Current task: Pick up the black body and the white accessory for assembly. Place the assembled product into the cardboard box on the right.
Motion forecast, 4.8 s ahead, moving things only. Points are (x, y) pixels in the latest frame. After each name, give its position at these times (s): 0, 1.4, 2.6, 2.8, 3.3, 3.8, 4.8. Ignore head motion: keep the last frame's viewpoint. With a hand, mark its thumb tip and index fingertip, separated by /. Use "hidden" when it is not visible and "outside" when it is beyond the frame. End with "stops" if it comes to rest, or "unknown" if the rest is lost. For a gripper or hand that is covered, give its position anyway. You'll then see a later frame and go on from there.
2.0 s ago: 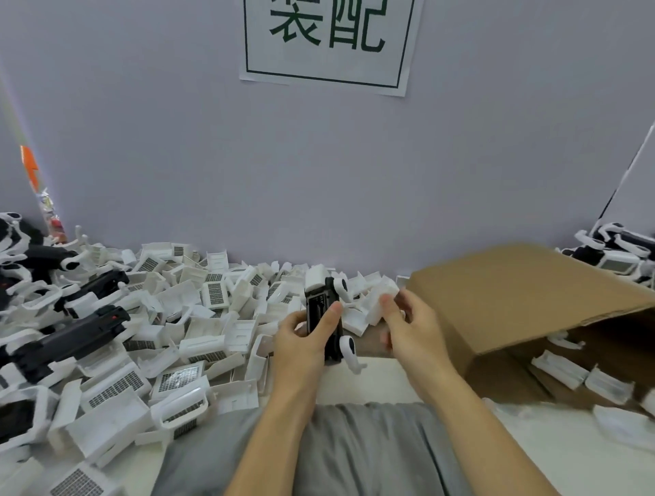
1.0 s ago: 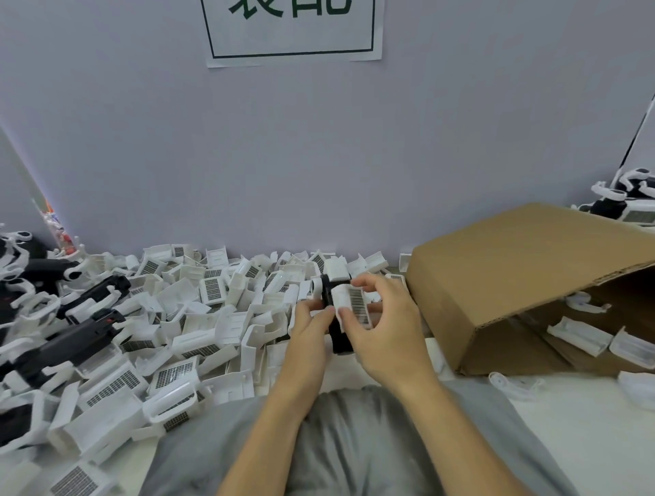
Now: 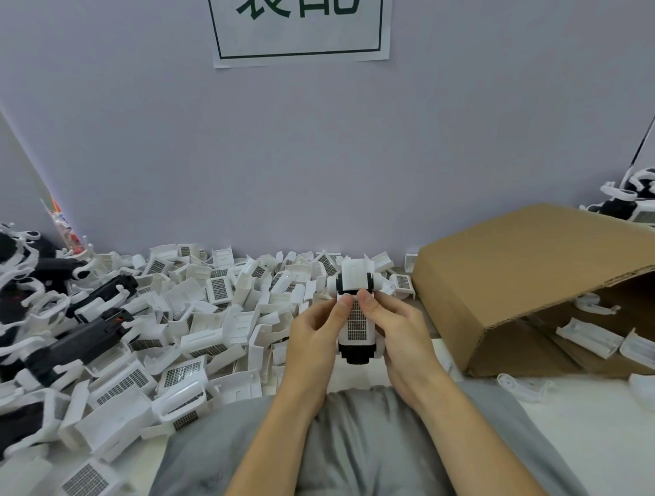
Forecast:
black toy robot dog body with white legs: (356, 315) (340, 308) (365, 301) (359, 308) (362, 286) (359, 327) hidden
white cover with grid pattern: (356, 321) (338, 299) (367, 283) (365, 281) (362, 274) (366, 313) hidden
left hand: (352, 292)/(359, 299) (338, 306)/(346, 304) (313, 284)/(324, 265) (315, 280)/(330, 276) (312, 278)/(332, 281) (335, 291)/(343, 301) (330, 303)/(345, 308)
right hand: (357, 291)/(343, 297) (349, 310)/(340, 310) (395, 278)/(369, 297) (392, 284)/(351, 312) (395, 283)/(382, 276) (370, 339)/(366, 323) (388, 300)/(381, 290)

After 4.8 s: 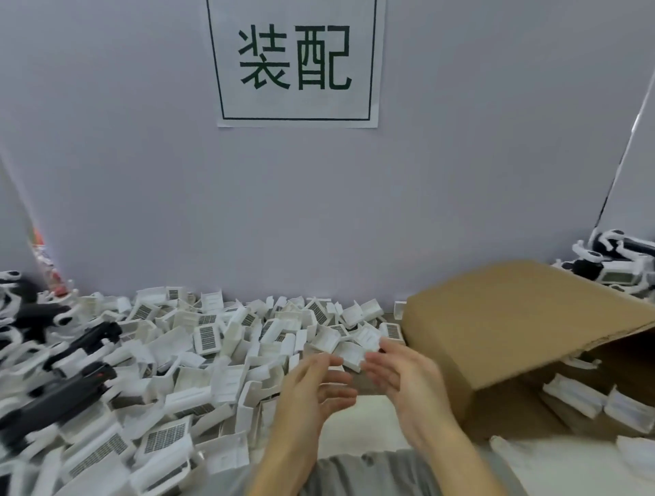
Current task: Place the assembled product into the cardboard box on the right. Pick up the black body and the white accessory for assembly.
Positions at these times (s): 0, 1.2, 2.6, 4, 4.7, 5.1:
black toy robot dog body with white legs: (56, 403) (110, 365) (344, 368) (358, 375) (384, 380) (385, 377)
left hand: (327, 360)/(342, 365) (111, 311)/(123, 312) (346, 343)/(335, 354) (348, 352)/(348, 341) (368, 383)/(381, 359) (366, 369)/(375, 355)
right hand: (384, 356)/(377, 345) (353, 383)/(345, 372) (374, 349)/(365, 345) (328, 396)/(334, 380) (352, 354)/(364, 348) (354, 347)/(363, 341)

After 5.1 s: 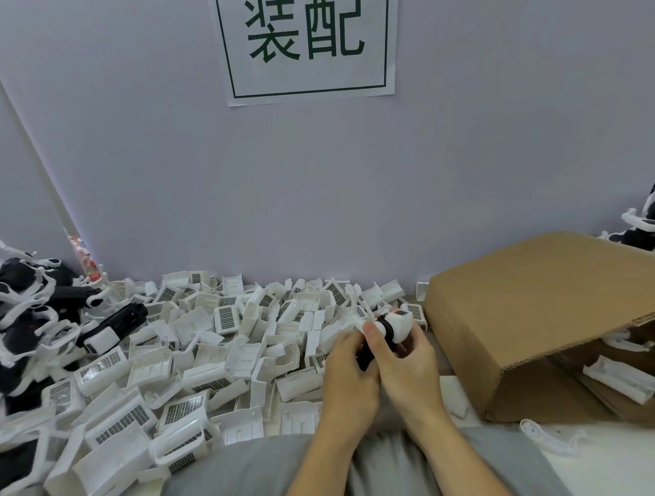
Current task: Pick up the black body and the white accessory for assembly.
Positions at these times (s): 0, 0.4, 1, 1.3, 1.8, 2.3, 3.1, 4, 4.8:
black toy robot dog body with white legs: (381, 339) (329, 346) (341, 333) stops
left hand: (379, 348)/(388, 333) (310, 319)/(346, 323) (325, 328)/(345, 330) (315, 332)/(337, 326) (341, 332)/(348, 332) (341, 332)/(344, 328) stops
right hand: (365, 324)/(375, 319) (376, 328)/(358, 331) (350, 348)/(349, 340) (345, 351)/(347, 344) (346, 355)/(340, 356) (352, 362)/(337, 354) (349, 358)/(342, 357) (353, 355)/(347, 357) (355, 364)/(341, 354)

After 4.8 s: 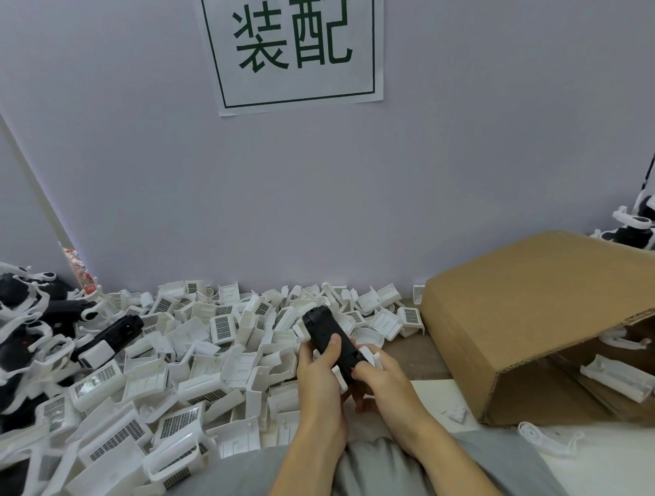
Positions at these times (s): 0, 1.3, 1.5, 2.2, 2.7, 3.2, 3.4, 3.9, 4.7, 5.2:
black toy robot dog body with white legs: (334, 344) (334, 340) (327, 344) (334, 340) (338, 340) (280, 325) (288, 328) (294, 331) (340, 338) (355, 349)
white cover with grid pattern: hidden hidden hidden hidden hidden (328, 368) (329, 376) (334, 392) (386, 320) (376, 327)
left hand: (339, 340)/(338, 332) (320, 338)/(334, 332) (313, 342)/(330, 335) (347, 331)/(341, 333) (320, 325)/(339, 322) (259, 317)/(276, 309) (268, 318)/(285, 312) (273, 321)/(289, 314) (325, 318)/(338, 314) (342, 326)/(355, 322)
right hand: (350, 371)/(336, 362) (360, 343)/(346, 337) (350, 347)/(342, 337) (385, 326)/(380, 317) (372, 338)/(354, 331) (342, 393)/(326, 364) (334, 388)/(326, 357) (322, 402)/(325, 373) (382, 325)/(381, 312) (371, 337)/(377, 309)

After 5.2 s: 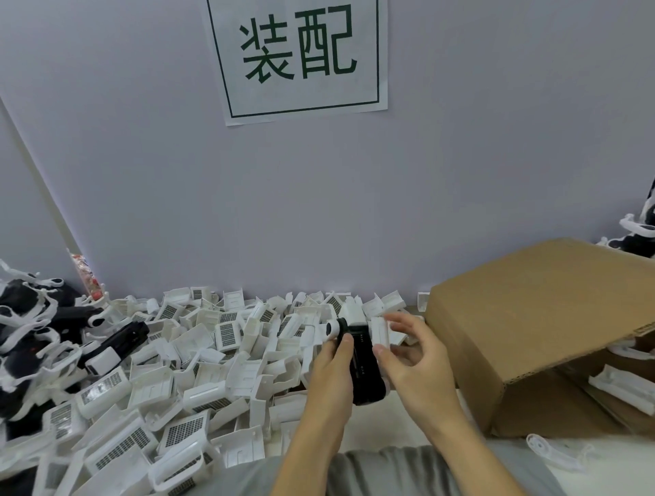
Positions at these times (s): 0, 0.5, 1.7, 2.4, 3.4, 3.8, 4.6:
black toy robot dog body with white legs: (360, 358) (359, 351) (370, 356) (364, 357) (363, 351) (353, 343) (380, 343)
white cover with grid pattern: (381, 335) (366, 350) (371, 358) (365, 356) (362, 345) (353, 336) (389, 328)
left hand: (347, 334)/(360, 331) (352, 328)/(358, 323) (369, 341)/(377, 332) (352, 326)/(374, 349) (357, 347)/(367, 334) (353, 333)/(353, 333) (322, 326)/(339, 309)
right hand: (376, 345)/(382, 318) (349, 359)/(350, 330) (378, 334)/(358, 340) (368, 335)/(353, 350) (372, 352)/(366, 337) (359, 352)/(363, 339) (395, 342)/(384, 349)

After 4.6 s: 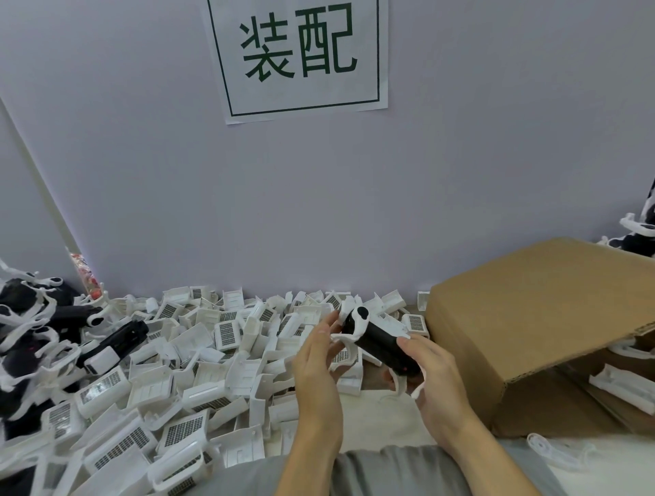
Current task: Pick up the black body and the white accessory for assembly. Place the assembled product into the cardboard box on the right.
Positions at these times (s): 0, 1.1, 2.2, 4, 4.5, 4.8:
black toy robot dog body with white legs: (381, 343) (367, 362) (642, 61) hidden hidden hidden
black toy robot dog body with white legs: (115, 347) (115, 347) hidden hidden hidden (358, 356)
left hand: (322, 325)/(339, 308) (359, 353)/(351, 318) (347, 354)/(354, 347) unknown
right hand: (395, 341)/(384, 349) (363, 379)/(343, 379) (574, 158)/(575, 144) unknown

